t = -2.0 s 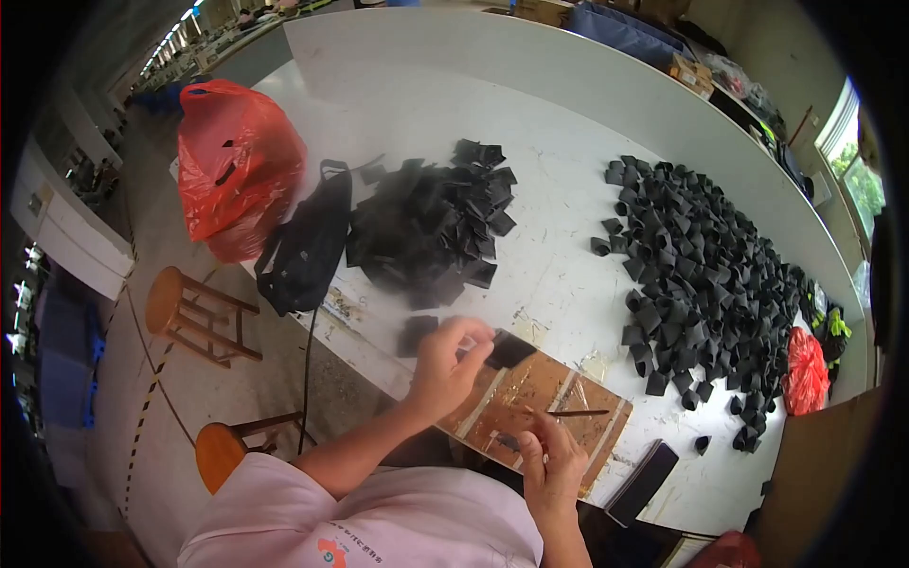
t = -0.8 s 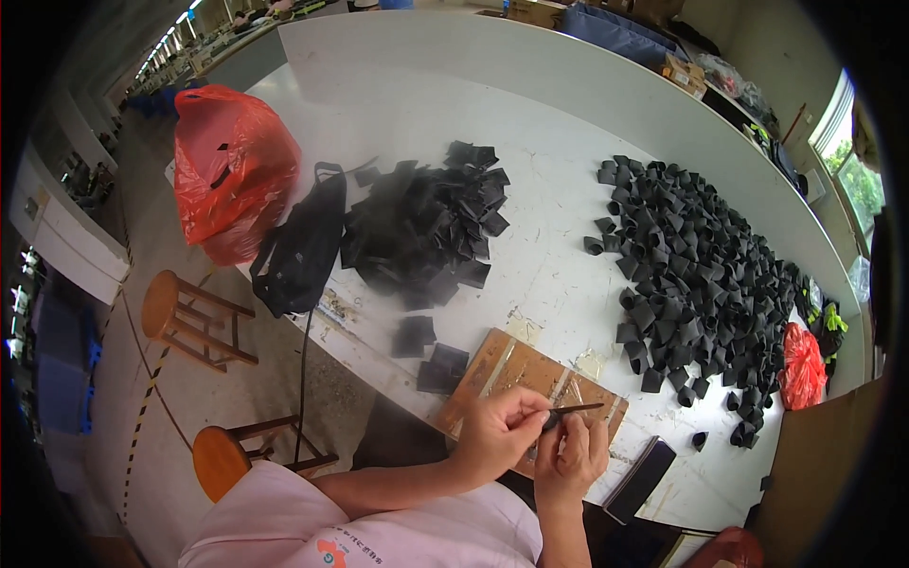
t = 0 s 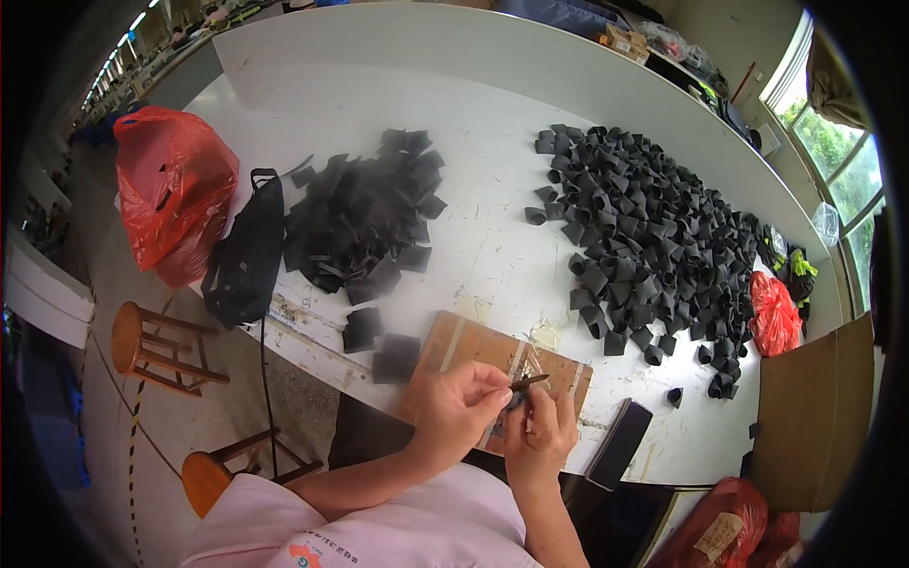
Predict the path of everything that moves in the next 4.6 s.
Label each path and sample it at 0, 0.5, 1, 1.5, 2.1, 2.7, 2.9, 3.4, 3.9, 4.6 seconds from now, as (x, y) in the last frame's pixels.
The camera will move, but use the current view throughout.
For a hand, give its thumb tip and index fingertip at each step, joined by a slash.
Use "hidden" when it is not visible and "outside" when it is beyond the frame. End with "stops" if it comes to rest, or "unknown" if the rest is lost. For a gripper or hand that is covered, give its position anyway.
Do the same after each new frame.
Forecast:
small black fabric sleeve: (516, 396) (525, 402) (517, 411) (535, 379) (547, 393) (524, 374) (525, 381) (522, 385) hidden hidden
small black fabric sleeve: (362, 329) (362, 329) (362, 329) (362, 329) (362, 329) (362, 329) (362, 329) (362, 329) (371, 324) (465, 372)
left hand: (505, 389)/(505, 382) (517, 415)/(516, 406) (501, 412)/(507, 394) (510, 376)/(533, 347) (542, 390)/(547, 366) (497, 360)/(507, 359) (502, 368)/(510, 365) (498, 376)/(505, 375) (362, 323)/(354, 309) (445, 362)/(444, 360)
right hand: (527, 401)/(531, 392) (525, 415)/(532, 409) (531, 415)/(530, 410) (560, 359)/(543, 374) (520, 409)/(543, 370) (540, 391)/(548, 370) (541, 395)/(546, 373) (533, 394)/(535, 378) (559, 393)/(538, 411) (467, 411)/(481, 390)

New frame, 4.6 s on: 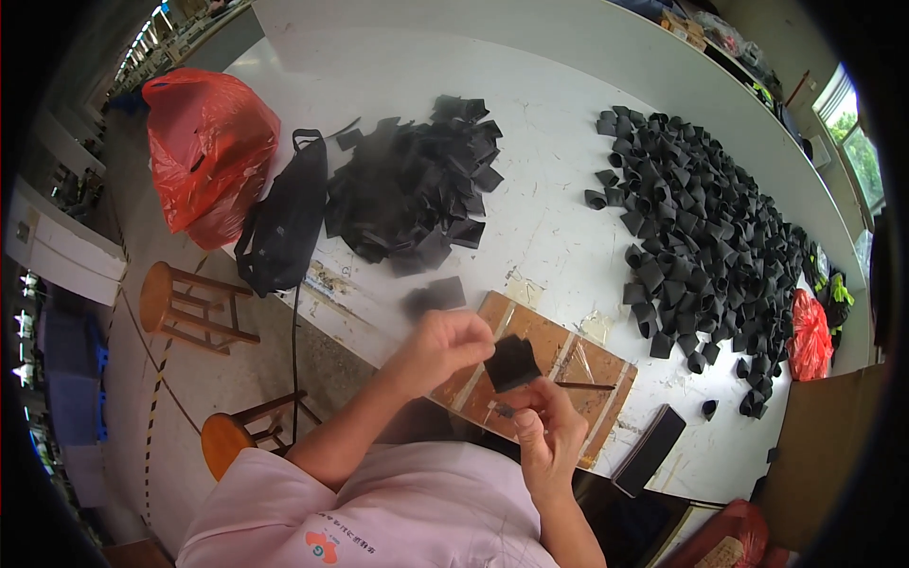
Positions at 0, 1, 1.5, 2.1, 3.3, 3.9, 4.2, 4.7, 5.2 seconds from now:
small black fabric sleeve: (511, 364) (547, 405) (549, 420) (587, 416) (574, 403) (600, 402) (584, 379) (579, 379) (591, 383)
left hand: (491, 350)/(491, 348) (540, 423)/(539, 414) (547, 421)/(560, 403) (568, 405)/(575, 394) (576, 373)/(592, 358) (591, 388)/(597, 382) (552, 359)/(567, 358) (564, 366)/(569, 363) (582, 385)/(595, 371)
right hand: (512, 408)/(527, 385) (543, 423)/(558, 418) (569, 426)/(558, 423) (618, 400)/(594, 416) (595, 390)/(575, 398) (567, 409)/(603, 379) (576, 400)/(598, 386) (586, 392)/(596, 386) (586, 384)/(592, 378)

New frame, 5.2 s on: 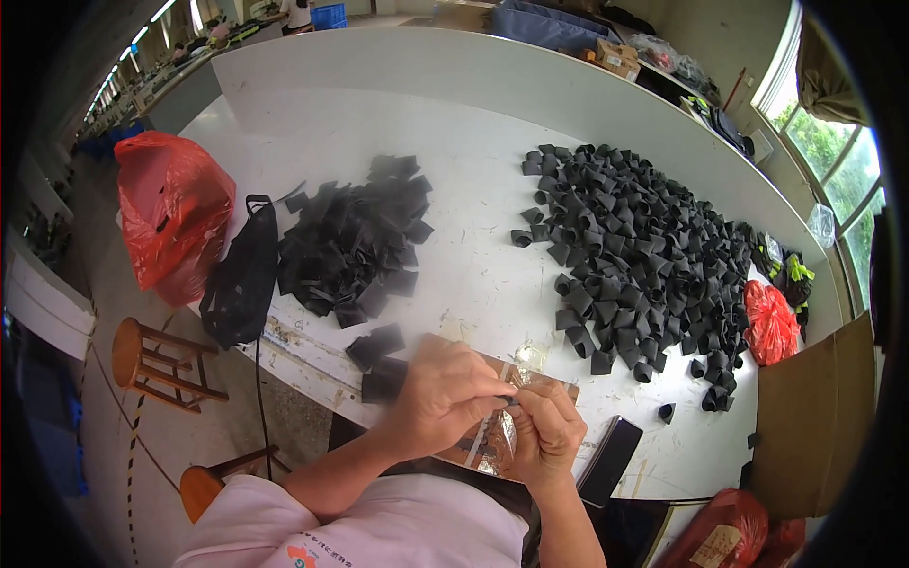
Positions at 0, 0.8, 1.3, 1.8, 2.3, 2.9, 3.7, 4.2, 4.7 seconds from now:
small black fabric sleeve: (364, 351) (360, 344) (365, 343) (478, 413) (507, 422) (514, 404) (525, 410) (497, 406) (500, 399)
left hand: (504, 404)/(513, 390) (344, 346)/(347, 336) (363, 358)/(367, 350) (468, 413)/(468, 404) (483, 408)/(493, 388) (502, 400)/(510, 371) (506, 402)/(512, 392) (475, 389)/(483, 391) (493, 411)/(486, 403)
right hand: (511, 403)/(515, 397) (453, 439)/(455, 440) (444, 439)/(446, 437) (492, 426)/(493, 419) (532, 417)/(515, 428) (527, 391)/(520, 397) (505, 411)/(513, 396) (512, 415)/(515, 399) (517, 409)/(519, 397)

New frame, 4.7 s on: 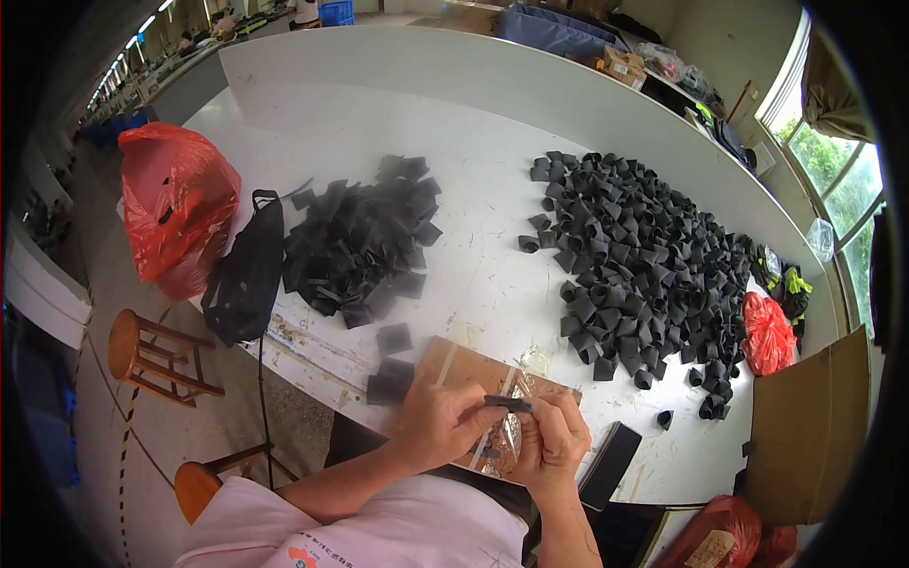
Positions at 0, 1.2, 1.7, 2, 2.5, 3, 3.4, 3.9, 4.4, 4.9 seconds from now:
small black fabric sleeve: (507, 403) (528, 412) hidden hidden hidden hidden hidden hidden hidden hidden
small black fabric sleeve: (393, 338) (393, 338) (397, 338) (403, 327) (405, 312) (487, 417) (500, 432) (506, 405) (511, 411) (502, 408)
left hand: (499, 415)/(491, 407) (497, 402)/(513, 394) (404, 342)/(398, 321) (398, 347)/(400, 345) (406, 329)/(403, 328) (479, 416)/(477, 414) (489, 433)/(495, 420) (490, 397)/(507, 386) (500, 393)/(506, 388) (482, 399)/(485, 398)
right hand: (522, 413)/(525, 401) (515, 415)/(519, 402) (614, 356)/(600, 352) (496, 433)/(492, 438) (468, 439)/(469, 444) (489, 430)/(494, 420) (516, 427)/(513, 423) (532, 391)/(510, 397) (492, 427)/(524, 397) (517, 413)/(522, 412)

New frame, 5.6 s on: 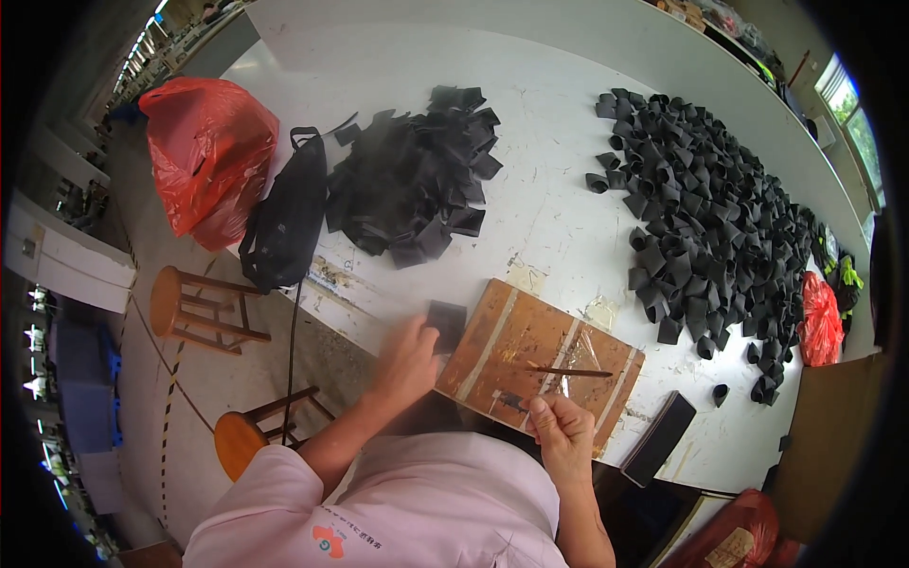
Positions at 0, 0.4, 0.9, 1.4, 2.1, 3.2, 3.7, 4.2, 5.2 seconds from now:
small black fabric sleeve: (440, 335) (492, 375) (525, 393) (522, 379) (543, 375) (607, 408) (583, 366) (590, 383) (567, 378)
left hand: (431, 355)/(433, 333) (472, 387)/(481, 380) (511, 395)/(516, 389) (510, 392)/(507, 392) (522, 376)/(527, 362) (542, 367)/(553, 359) (554, 350)/(581, 337) (576, 362)/(589, 321) (543, 360)/(534, 360)
right hand: (539, 399)/(526, 410) (506, 379)/(492, 379) (537, 388)/(528, 391) (531, 394)/(544, 385) (556, 398)/(562, 388) (633, 389)/(605, 408) (615, 353)/(590, 365) (609, 370)/(613, 358) (585, 383)/(586, 373)

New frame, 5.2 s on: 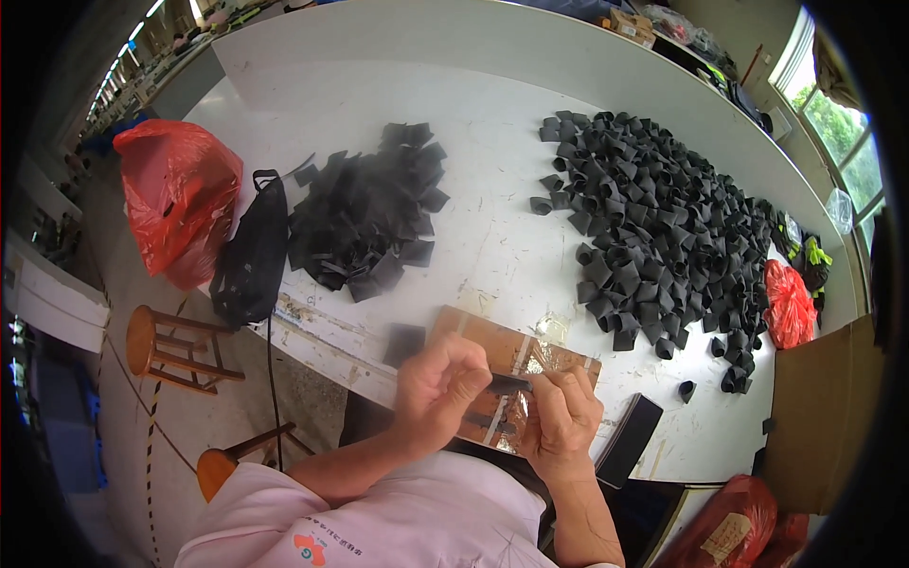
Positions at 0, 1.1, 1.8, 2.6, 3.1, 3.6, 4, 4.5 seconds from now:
small black fabric sleeve: (507, 385) (452, 389) (468, 405) (495, 406) (529, 394) (534, 385) (509, 369) (518, 376)
left hand: (486, 372)/(478, 372) (434, 378)/(436, 368) (453, 394)/(456, 393) (478, 406)/(483, 390) (499, 381)/(516, 347) (534, 387)/(546, 361) (477, 352)/(485, 356) (497, 369)/(502, 360)
right hand: (533, 391)/(530, 381) (454, 403)/(460, 383) (483, 422)/(485, 401) (507, 407)/(512, 401) (556, 367)/(542, 385) (525, 395)/(556, 365) (530, 392)/(540, 371) (538, 396)/(539, 379)

